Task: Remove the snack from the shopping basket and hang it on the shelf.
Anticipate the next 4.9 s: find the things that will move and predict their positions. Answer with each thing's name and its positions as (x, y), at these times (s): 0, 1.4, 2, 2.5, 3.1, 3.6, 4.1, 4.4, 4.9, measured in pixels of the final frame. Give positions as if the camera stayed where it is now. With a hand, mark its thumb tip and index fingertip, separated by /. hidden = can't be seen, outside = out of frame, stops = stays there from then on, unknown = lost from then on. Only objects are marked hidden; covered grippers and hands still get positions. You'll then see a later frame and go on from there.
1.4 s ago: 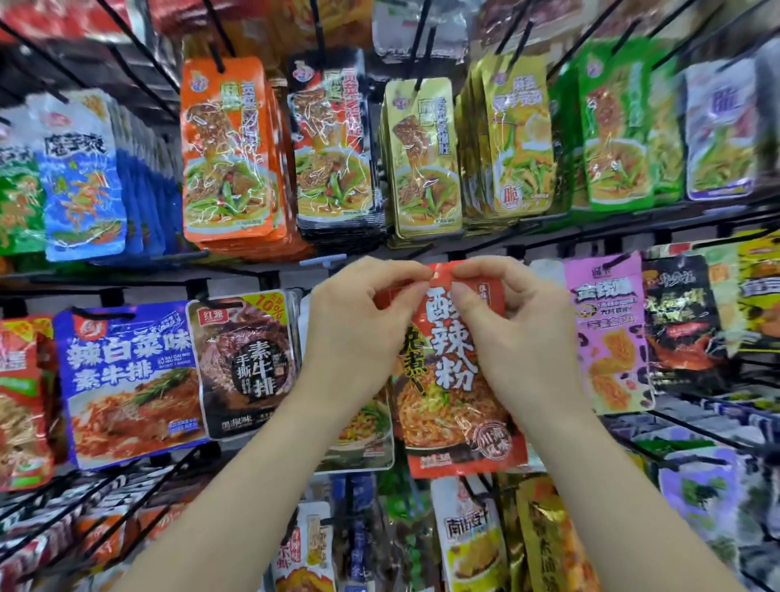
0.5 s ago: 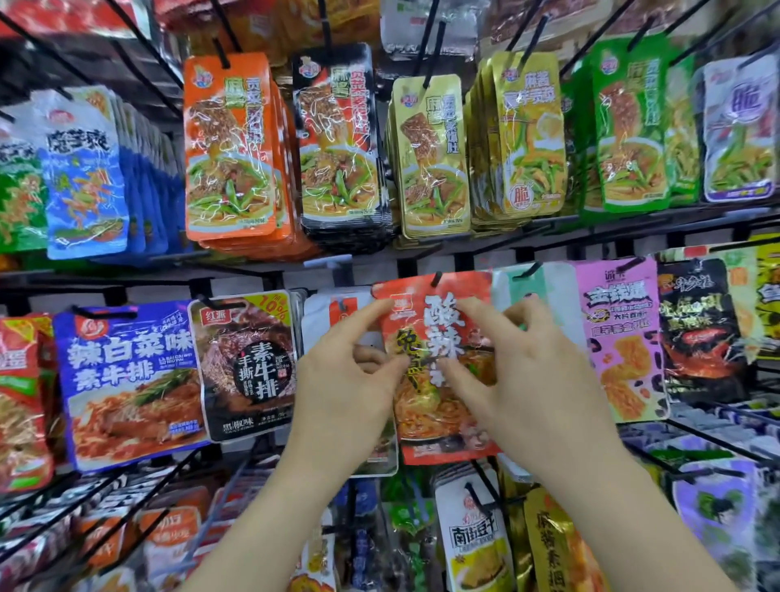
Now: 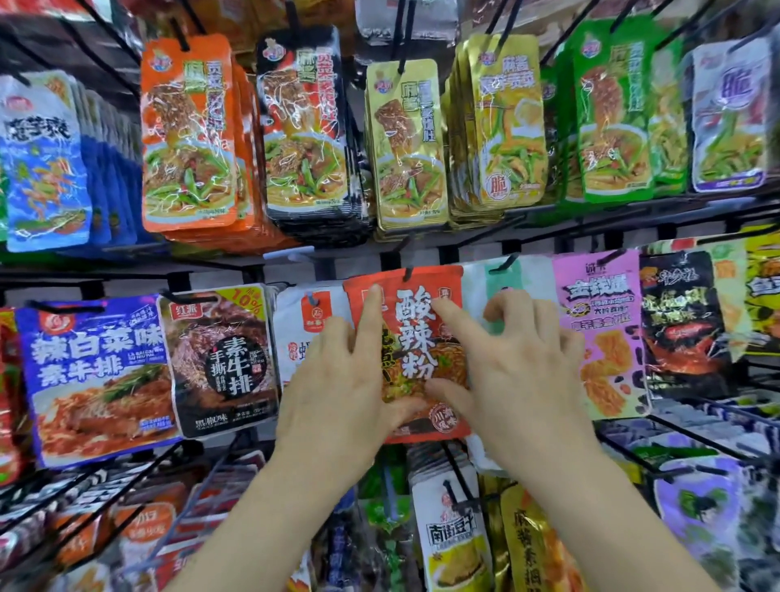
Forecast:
left hand: (435, 393)/(374, 271) (432, 425)/(435, 379) outside unknown
right hand: (427, 394)/(447, 310) (539, 402)/(541, 356) unknown

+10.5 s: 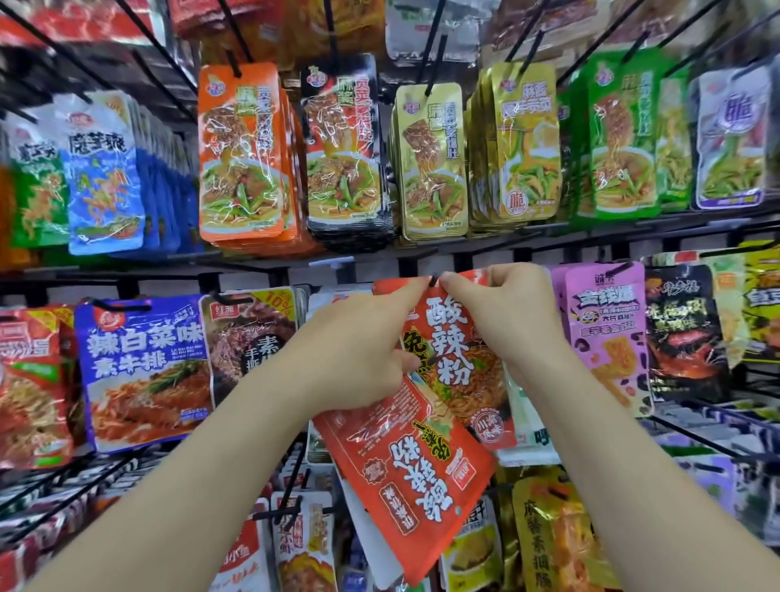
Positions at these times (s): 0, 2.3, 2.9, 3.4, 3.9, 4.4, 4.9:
red hot-and-sour noodle packet: (451, 360) (393, 312) hidden hidden hidden hidden hidden
red hot-and-sour noodle packet: (405, 466) (414, 450) (472, 399) (453, 369) (437, 369) (443, 362) (434, 350)
white snail noodle packet: (369, 525) (485, 464) (567, 406) (554, 390) (543, 383) (551, 380) (553, 396)
left hand: (419, 351)/(431, 262) (318, 549)/(373, 524) (466, 292)/(463, 303) (440, 267)/(443, 263) (438, 279)/(425, 269) (464, 362)/(446, 296) (463, 351)/(451, 284)
right hand: (440, 266)/(456, 301) (463, 431)/(459, 458) (513, 423)/(526, 420) (515, 420)/(515, 392) (525, 418)/(520, 384) (548, 401)/(592, 331) (547, 406)/(576, 345)

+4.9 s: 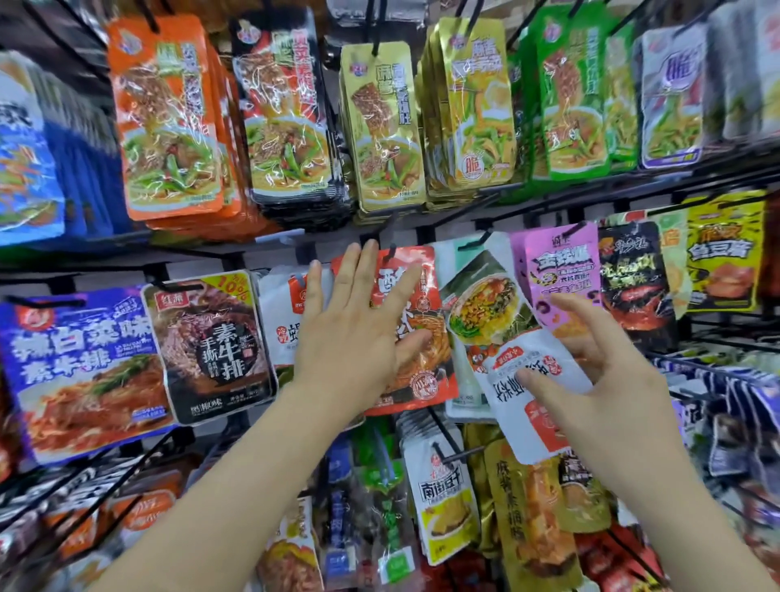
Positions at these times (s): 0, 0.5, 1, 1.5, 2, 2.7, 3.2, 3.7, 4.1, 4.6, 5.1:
white snail noodle packet: (517, 356) (592, 378) (521, 412) (307, 379) (315, 376) (310, 351) (300, 359) (319, 353) (319, 353) (319, 353) hidden
left hand: (428, 321)/(412, 255) (432, 299)/(418, 265) (499, 390)/(489, 353) (288, 333)/(277, 274) (287, 332)/(271, 273) (329, 338)/(310, 281) (322, 330)/(306, 288) (317, 372)/(325, 299) (300, 367)/(291, 301) (337, 569)/(379, 508) unknown
right hand: (512, 367)/(536, 304) (604, 341)/(610, 294) (591, 317)/(579, 278) (336, 306)/(331, 264) (329, 312)/(321, 274) (355, 333)/(375, 282) (357, 346)/(384, 283) (363, 369)/(365, 296) (352, 377)/(364, 303) (393, 583)/(437, 464) unknown

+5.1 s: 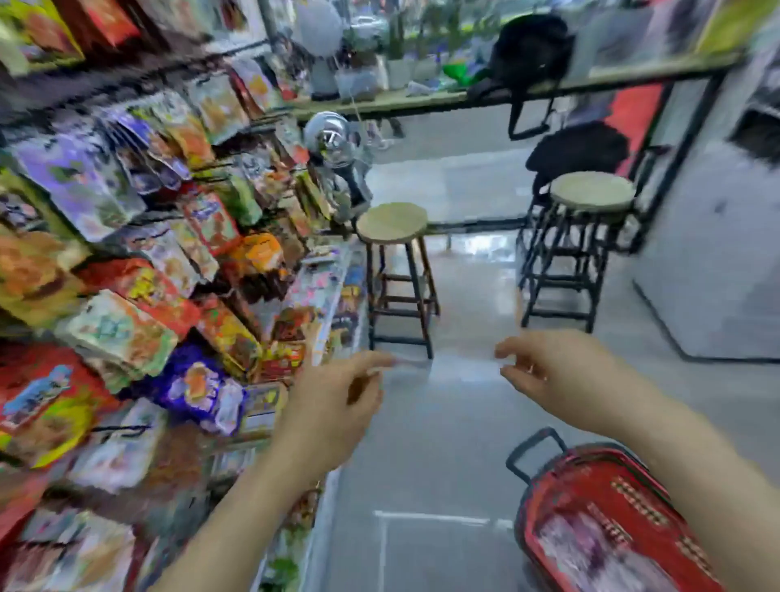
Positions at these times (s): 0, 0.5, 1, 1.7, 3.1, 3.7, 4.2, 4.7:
pink spotted snack packet: hidden outside outside outside outside (642, 558) outside outside
pink spotted snack packet: hidden (594, 540) (594, 540) (594, 540) (592, 520) (662, 532) (708, 490) (542, 290)
white and green translucent snack packet: hidden outside outside outside (621, 584) (601, 551) (699, 438) (775, 299)
white translucent snack packet: hidden (664, 588) (664, 588) (664, 588) outside hidden hidden hidden
left hand: (370, 376)/(392, 363) (541, 474)/(565, 474) (621, 571)/(632, 581) outside (618, 558)/(635, 562) (609, 507)/(618, 520) (644, 489)/(677, 482) (578, 278)/(604, 262)
right hand: (492, 360)/(484, 351) (738, 584)/(741, 567) outside outside outside/(710, 584) (674, 546)/(648, 537) (734, 473)/(710, 467) outside

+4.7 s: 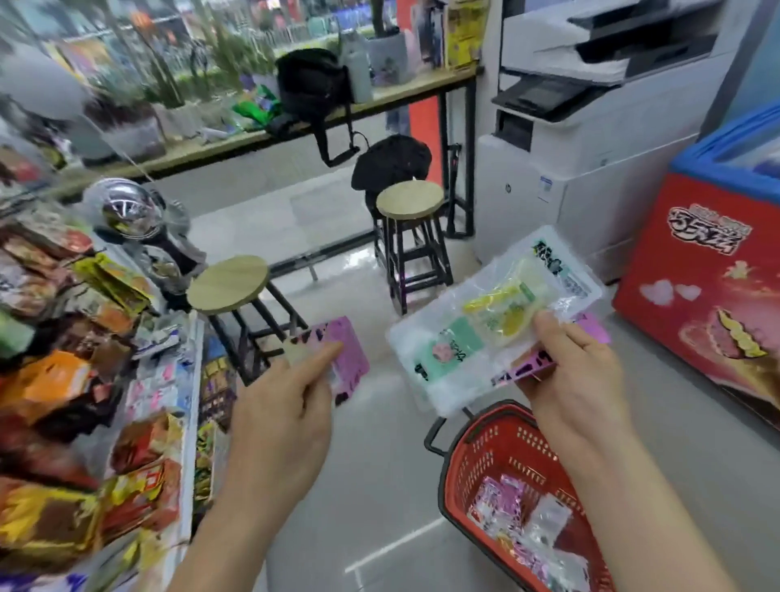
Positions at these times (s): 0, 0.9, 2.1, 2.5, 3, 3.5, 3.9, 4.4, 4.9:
pink spotted snack packet: (555, 350) outside outside outside hidden hidden outside hidden outside
pink spotted snack packet: (329, 358) outside outside hidden hidden hidden hidden hidden hidden
white and green translucent snack packet: (494, 320) outside outside hidden hidden hidden hidden hidden hidden
left hand: (324, 366)/(347, 335) outside outside unknown
right hand: (535, 311)/(516, 327) outside outside unknown

